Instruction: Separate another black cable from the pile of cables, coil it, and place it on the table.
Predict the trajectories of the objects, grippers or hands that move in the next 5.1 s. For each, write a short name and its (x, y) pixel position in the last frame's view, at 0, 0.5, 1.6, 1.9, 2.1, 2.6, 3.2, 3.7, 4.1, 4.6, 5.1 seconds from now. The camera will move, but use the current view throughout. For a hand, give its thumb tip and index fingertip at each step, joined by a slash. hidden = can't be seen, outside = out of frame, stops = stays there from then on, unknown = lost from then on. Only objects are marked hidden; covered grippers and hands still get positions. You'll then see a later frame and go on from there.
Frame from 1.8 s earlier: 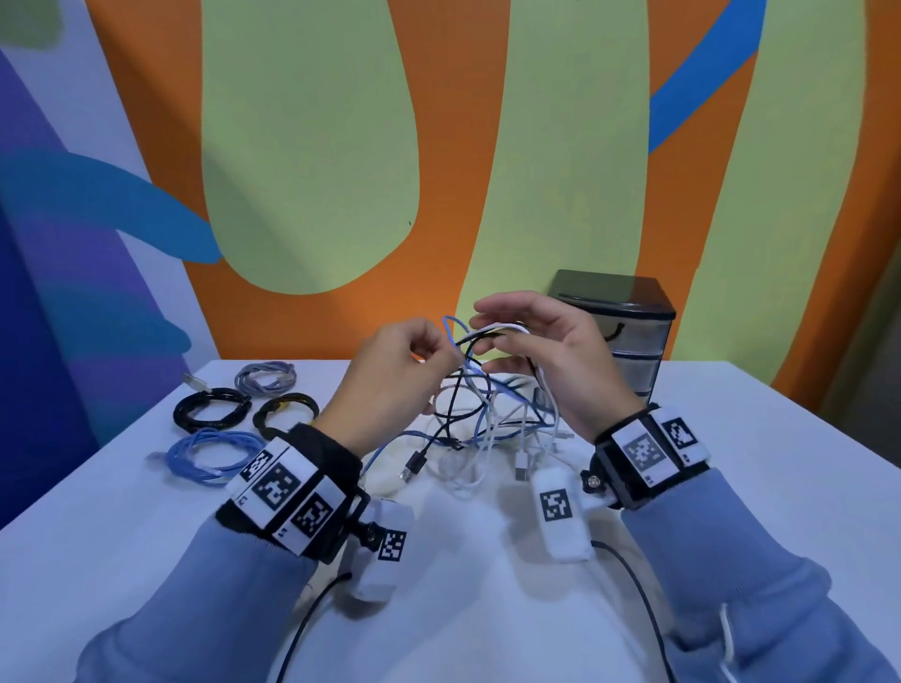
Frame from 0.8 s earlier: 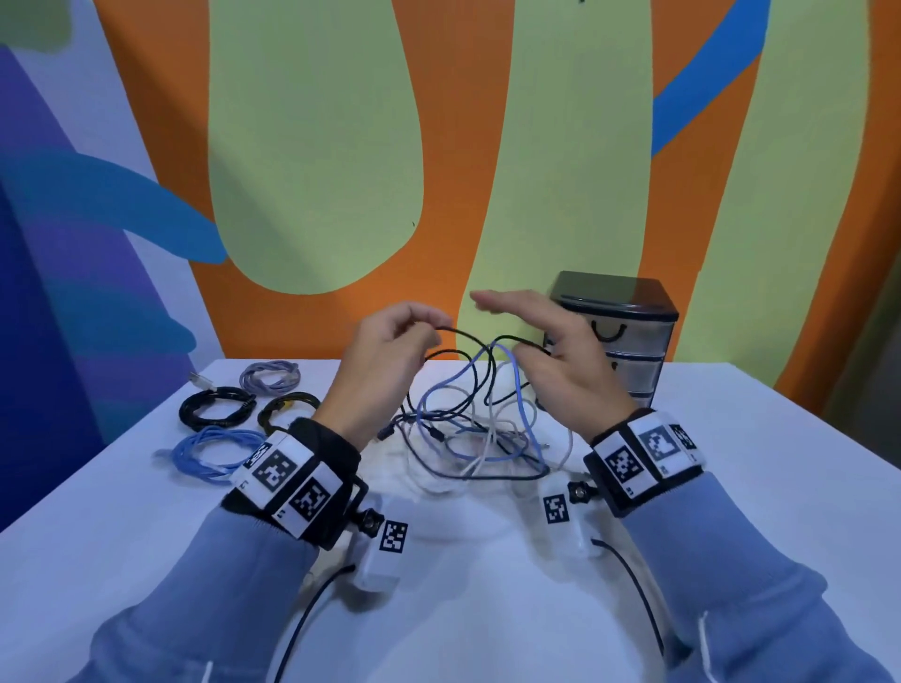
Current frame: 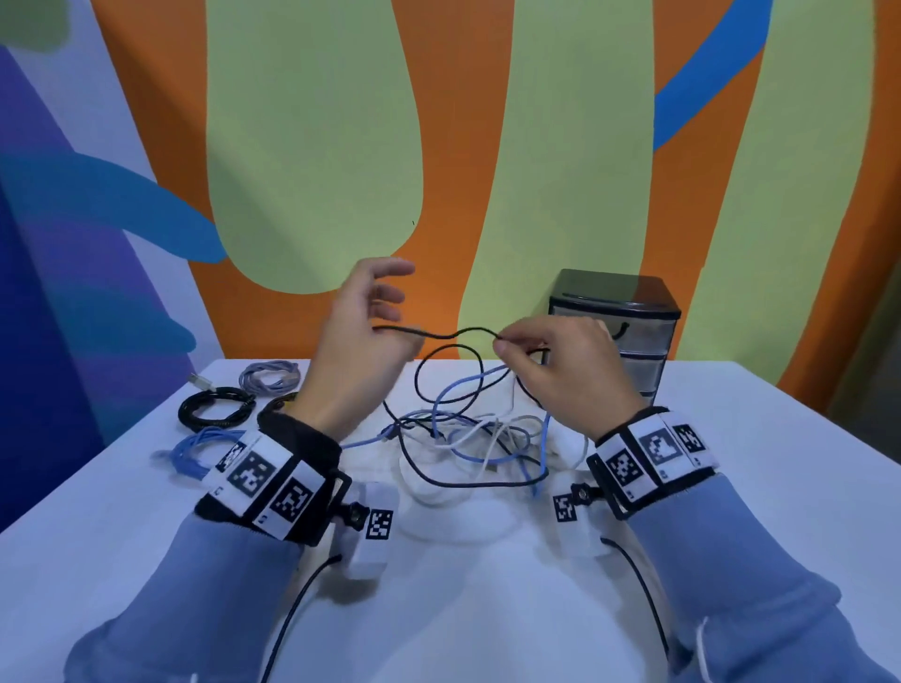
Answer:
black USB cable: (453, 387) (455, 432) (470, 424) (477, 420) (465, 423) (442, 377) (435, 387) (462, 442) (395, 435) (401, 443) (455, 486)
white cable: (493, 444) (487, 453) (489, 445) (494, 445) (500, 430) (527, 419) (525, 422) (517, 432) (543, 427) (561, 408) (529, 437)
blue network cable: (479, 430) (480, 439) (503, 403) (505, 407) (507, 410) (534, 392) (529, 388) (496, 407) (481, 441) (457, 442) (511, 416)
left hand: (413, 338)/(416, 278) (486, 327)/(477, 323) (454, 325)/(467, 316) (499, 384)/(489, 392) (488, 347)/(481, 367) (276, 265)/(292, 277) (351, 306)/(314, 259) (459, 329)/(455, 343) (322, 247)/(345, 267) (401, 318)/(406, 336) (469, 391)/(478, 361)
right hand: (499, 335)/(494, 342) (479, 337)/(473, 340) (518, 333)/(490, 333) (510, 333)/(482, 334) (546, 329)/(509, 329) (617, 343)/(574, 324) (590, 334)/(555, 312) (532, 327)/(526, 319) (592, 329)/(573, 329) (470, 508)/(455, 474) (559, 380)/(508, 356)

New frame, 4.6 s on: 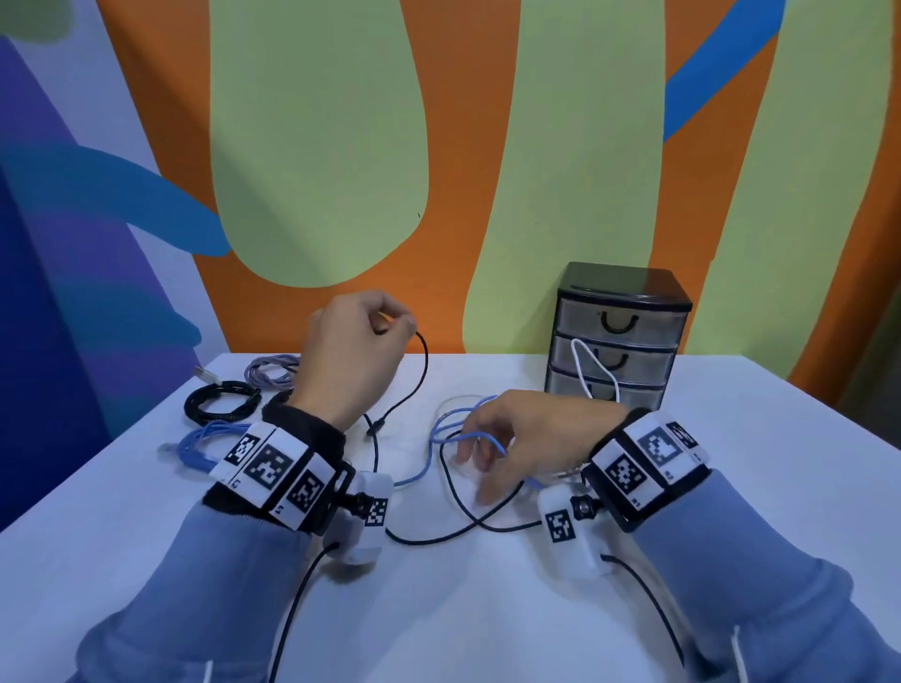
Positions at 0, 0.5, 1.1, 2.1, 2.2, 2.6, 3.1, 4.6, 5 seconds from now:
black USB cable: (408, 437) (463, 480) (435, 443) (481, 386) (486, 395) (498, 408) (457, 385) (468, 409) (462, 335)
white cable: (570, 401) (538, 432) (523, 438) (528, 446) (528, 446) (528, 446) (528, 446) (503, 451) (513, 414)
blue network cable: (465, 437) (519, 411) (542, 403) (534, 420) (534, 420) (534, 420) (534, 420) (513, 423) (529, 414)
left hand: (408, 311)/(413, 328) (477, 385)/(486, 354) (496, 426)/(495, 431) (381, 347)/(392, 364) (398, 352)/(423, 343) (486, 425)/(461, 424) (489, 391)/(470, 412) (478, 362)/(474, 372) (411, 262)/(409, 269)
right hand: (479, 502)/(463, 468) (567, 374)/(516, 349) (547, 386)/(553, 366) (676, 269)/(670, 273) (666, 267)/(662, 274) (691, 271)/(691, 271) (595, 291)/(577, 258) (491, 383)/(489, 365) (526, 385)/(503, 382)

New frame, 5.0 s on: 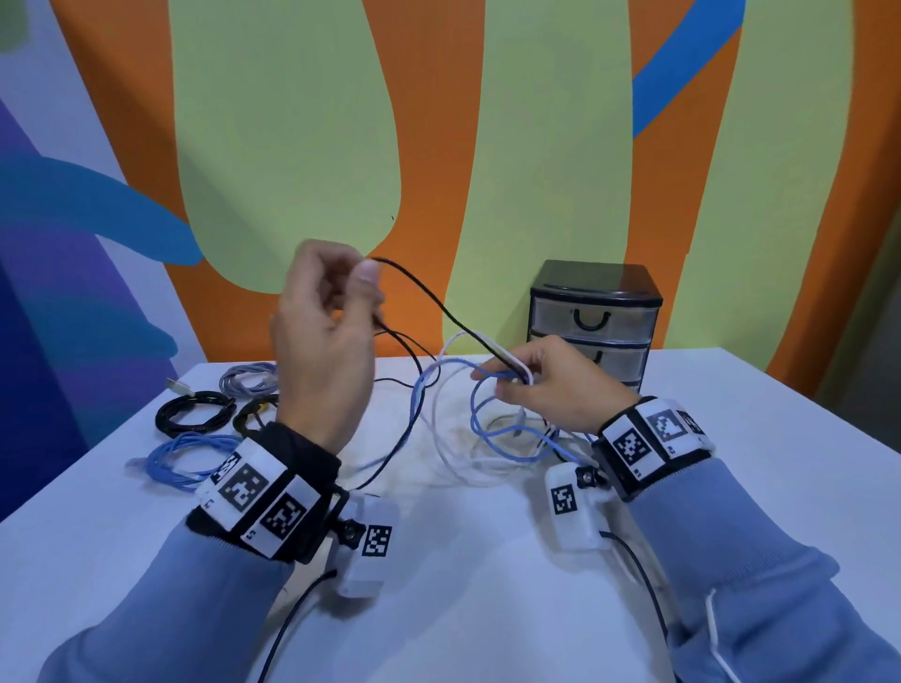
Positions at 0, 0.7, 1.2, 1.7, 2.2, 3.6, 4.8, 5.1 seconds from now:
black USB cable: (422, 338) (385, 295) (383, 339) (369, 312) (375, 339) (440, 322) (425, 330) (514, 370)
white cable: (486, 415) (515, 428) (530, 454) (545, 405) (547, 430) (492, 502) stops
blue network cable: (500, 415) (522, 386) (468, 463) (593, 397) (582, 405) (535, 482) stops
left hand: (370, 266)/(368, 273) (181, 219)/(181, 237) (291, 239)/(300, 253) (172, 225)/(183, 241) (185, 233)/(194, 246) (362, 298)/(375, 321) (306, 255)/(315, 277) (471, 397)/(497, 377)
right hand: (499, 386)/(475, 383) (611, 395)/(581, 408) (426, 447)/(422, 430) (549, 341)/(575, 376) (531, 368)/(541, 393) (559, 291)/(546, 301) (520, 300)/(482, 324) (612, 255)/(561, 240)

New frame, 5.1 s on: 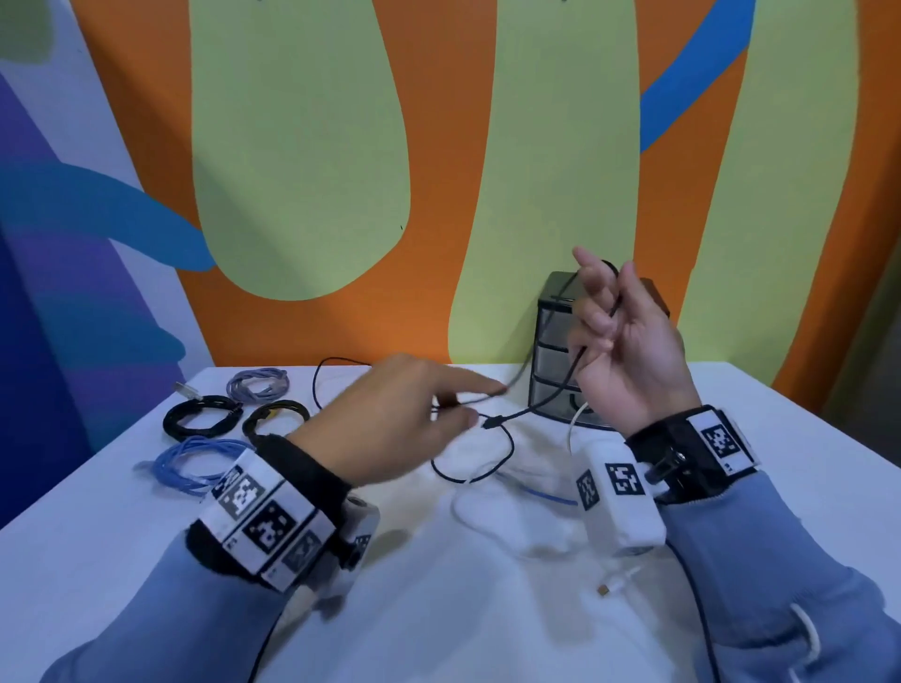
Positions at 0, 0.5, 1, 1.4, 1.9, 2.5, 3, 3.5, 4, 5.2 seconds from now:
black USB cable: (521, 380) (488, 383) (499, 359) (483, 388) (483, 364) (505, 369) (536, 322) (574, 339) (493, 378) (484, 369)
left hand: (478, 406)/(504, 388) (462, 324)/(451, 339) (479, 393)/(501, 367) (515, 399)/(502, 413) (436, 319)/(422, 348) (498, 380)/(508, 390) (479, 385)/(458, 404) (523, 434)/(534, 456) (453, 322)/(428, 348) (444, 317)/(434, 329)
right hand: (620, 269)/(569, 253) (487, 328)/(454, 351) (538, 284)/(490, 274) (501, 325)/(474, 316) (506, 320)/(479, 340) (499, 337)/(471, 333) (583, 267)/(546, 267) (591, 266)/(572, 241) (521, 326)/(512, 359) (489, 328)/(498, 373)

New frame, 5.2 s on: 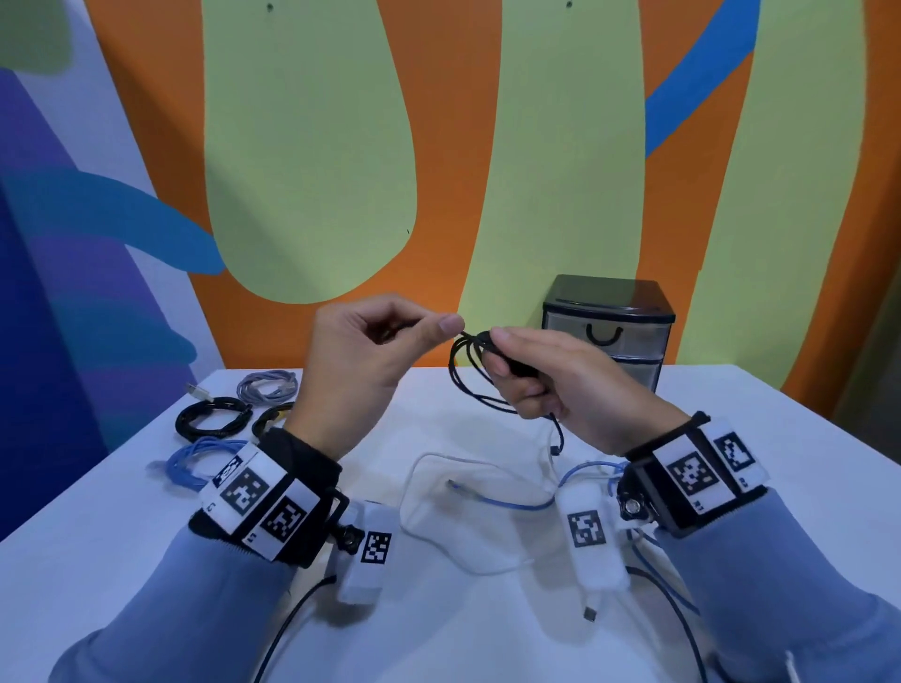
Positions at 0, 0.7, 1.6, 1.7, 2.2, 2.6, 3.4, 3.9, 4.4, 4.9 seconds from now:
black USB cable: (489, 372) (471, 367) (482, 372) (481, 375) (487, 380) (493, 379) (488, 369) (493, 362) (487, 372) (486, 367)
left hand: (449, 320)/(439, 332) (436, 342)/(466, 343) (471, 360)/(468, 314) (466, 359)/(470, 312) (480, 367)/(470, 313) (491, 372)/(462, 361) (427, 303)/(415, 346) (443, 345)/(452, 351) (492, 375)/(473, 336) (464, 369)/(477, 323)
right hand: (493, 331)/(502, 375) (498, 308)/(515, 353) (494, 318)/(475, 353) (492, 320)/(479, 361) (497, 321)/(485, 359) (509, 323)/(497, 360) (497, 319)/(488, 353) (527, 304)/(505, 334) (509, 320)/(489, 351) (510, 315)/(494, 338)

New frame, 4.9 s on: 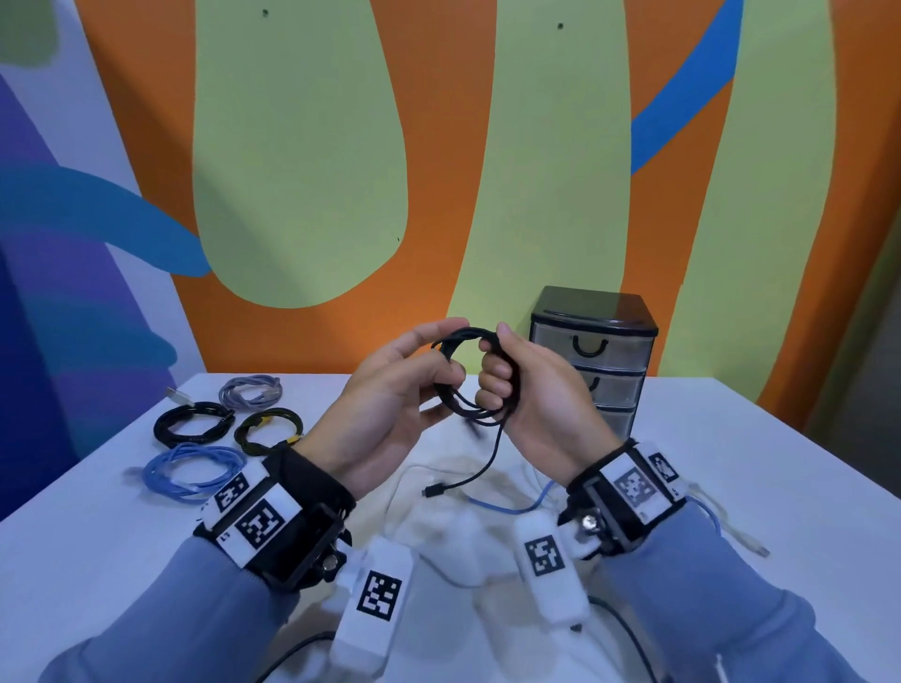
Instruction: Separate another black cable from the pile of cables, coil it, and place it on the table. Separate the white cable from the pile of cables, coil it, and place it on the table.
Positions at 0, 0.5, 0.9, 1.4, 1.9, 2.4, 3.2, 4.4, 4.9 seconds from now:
black USB cable: (476, 376) (491, 361) (518, 345) (498, 370) (468, 385) (465, 391) (445, 371) hidden hidden
white cable: (462, 532) (462, 532) (462, 532) (462, 532) (462, 532) (462, 532) (462, 532) (462, 436) (442, 384)
blue network cable: (524, 510) (524, 510) (524, 510) (524, 510) (524, 510) (524, 510) (524, 510) (524, 510) (543, 478)
left hand: (455, 378)/(468, 332) (475, 385)/(478, 354) (473, 404)/(469, 418) (453, 368)/(461, 357) (462, 371)/(439, 340) (461, 369)/(472, 390) (419, 353)/(415, 342) (461, 360)/(446, 386) (362, 311)/(371, 337)
right hand: (501, 325)/(484, 348) (530, 311)/(510, 334) (553, 302)/(539, 321) (527, 316)/(516, 345) (495, 328)/(501, 358) (480, 334)/(462, 350) (493, 339)/(472, 353) (472, 386)/(475, 378) (484, 383)/(482, 376)

